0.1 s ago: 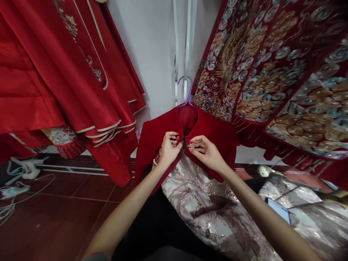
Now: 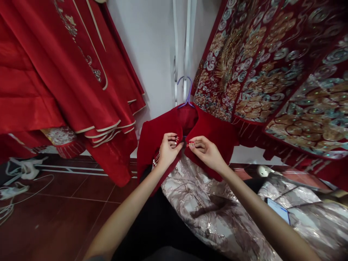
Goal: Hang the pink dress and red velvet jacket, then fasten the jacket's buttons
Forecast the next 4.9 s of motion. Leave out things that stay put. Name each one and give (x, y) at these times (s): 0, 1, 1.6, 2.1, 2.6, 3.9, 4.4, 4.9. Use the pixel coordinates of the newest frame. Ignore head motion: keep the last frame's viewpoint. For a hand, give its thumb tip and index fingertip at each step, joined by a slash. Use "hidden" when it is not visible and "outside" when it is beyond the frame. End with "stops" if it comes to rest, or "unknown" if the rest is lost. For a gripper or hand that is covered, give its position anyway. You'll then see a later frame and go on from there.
red velvet jacket: (186, 141) (184, 143) (182, 140) (179, 139) (180, 146) (179, 153) (180, 153) (181, 155)
left hand: (183, 144)/(176, 136) (185, 146)/(184, 143) (184, 145)/(186, 144) (192, 152)/(195, 147) (188, 167)/(186, 150) (183, 185)/(181, 171) (187, 194)/(183, 171) (168, 164)/(163, 155)
right hand: (191, 148)/(192, 143) (188, 145)/(186, 141) (188, 143)/(194, 133) (195, 144)/(197, 136) (201, 150)/(199, 143) (189, 168)/(190, 163) (180, 167)/(180, 159) (195, 160)/(198, 159)

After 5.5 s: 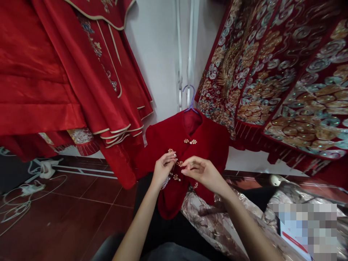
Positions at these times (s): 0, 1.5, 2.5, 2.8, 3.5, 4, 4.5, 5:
left hand: (176, 160)/(175, 153) (174, 157)/(172, 153) (176, 169)/(175, 162) (187, 192)/(184, 177) (182, 185)/(175, 176) (181, 187)/(175, 177) (185, 194)/(176, 177) (184, 194)/(176, 177)
right hand: (184, 171)/(185, 168) (177, 155)/(177, 155) (188, 157)/(185, 156) (196, 176)/(194, 173) (187, 182)/(190, 179) (180, 179)/(180, 176) (182, 182)/(182, 179) (182, 180)/(176, 176)

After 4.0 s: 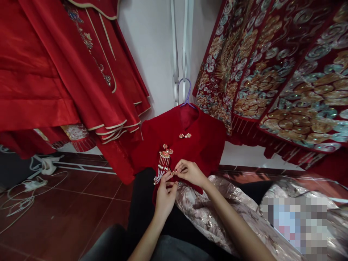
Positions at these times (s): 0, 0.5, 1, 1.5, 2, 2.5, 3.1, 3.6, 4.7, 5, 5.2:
left hand: (177, 182)/(171, 172) (180, 189)/(171, 172) (179, 188)/(172, 172) (178, 184)/(173, 171) (173, 181)/(172, 173) (175, 183)/(175, 174) (174, 181)/(173, 175) stops
right hand: (175, 174)/(176, 171) (177, 177)/(177, 175) (178, 176)/(172, 172) (178, 176)/(174, 174) (177, 175)/(175, 175) (178, 176)/(172, 173) (178, 178)/(174, 177) (174, 176)/(175, 173) (179, 171)/(174, 168) (187, 164)/(183, 163) (180, 176)/(179, 173)

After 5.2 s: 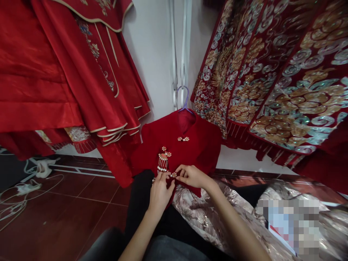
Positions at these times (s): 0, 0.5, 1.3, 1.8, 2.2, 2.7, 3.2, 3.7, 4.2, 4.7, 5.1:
red velvet jacket: (179, 152) (179, 153) (182, 153) (182, 153) (181, 152) (185, 153) (185, 153) (187, 154) (190, 153) (194, 149) (179, 132)
left hand: (172, 180)/(173, 175) (169, 177)/(171, 177) (175, 179)/(176, 177) (177, 181)/(176, 181) (178, 180)/(175, 179) (171, 155)/(171, 153) (170, 152)/(171, 153) (188, 144)/(189, 140) (190, 142)/(190, 142) (189, 139)/(182, 141) (170, 134)/(161, 141)
right hand: (179, 177)/(177, 175) (176, 178)/(177, 176) (182, 181)/(184, 179) (182, 181)/(183, 180) (182, 182)/(183, 180) (189, 183)/(191, 181) (188, 184)/(191, 181) (193, 192)/(196, 188) (194, 184)/(192, 179) (192, 152)/(192, 141) (185, 137)/(200, 133)

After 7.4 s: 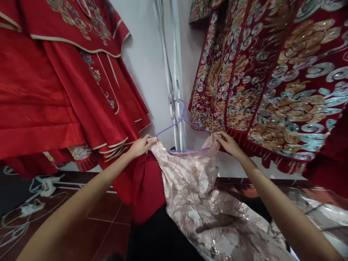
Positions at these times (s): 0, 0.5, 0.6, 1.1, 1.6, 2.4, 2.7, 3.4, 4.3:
left hand: (154, 140)/(154, 139) (142, 147)/(144, 153) (140, 156)/(143, 160) (156, 143)/(160, 143) (155, 141)/(159, 142) (155, 141)/(160, 143) (155, 142)/(159, 143) (144, 147)/(144, 149) (146, 144)/(148, 143)
right hand: (214, 135)/(212, 134) (227, 141)/(225, 139) (226, 150)/(225, 149) (221, 149)/(220, 149) (236, 147)/(235, 148) (243, 145)/(244, 145) unknown

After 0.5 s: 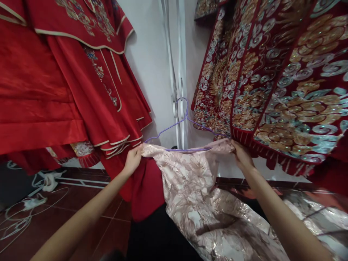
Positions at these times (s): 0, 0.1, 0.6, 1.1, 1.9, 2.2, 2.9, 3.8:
left hand: (145, 146)/(146, 152) (143, 155)/(145, 159) (159, 142)/(162, 142) (157, 140)/(162, 141) (158, 141)/(162, 142) (158, 141)/(162, 142) (146, 146)/(147, 148) (148, 143)/(150, 142)
right hand: (231, 142)/(229, 140) (230, 151)/(229, 150) (225, 150)/(223, 150) (241, 148)/(239, 149) (248, 147)/(249, 146) unknown

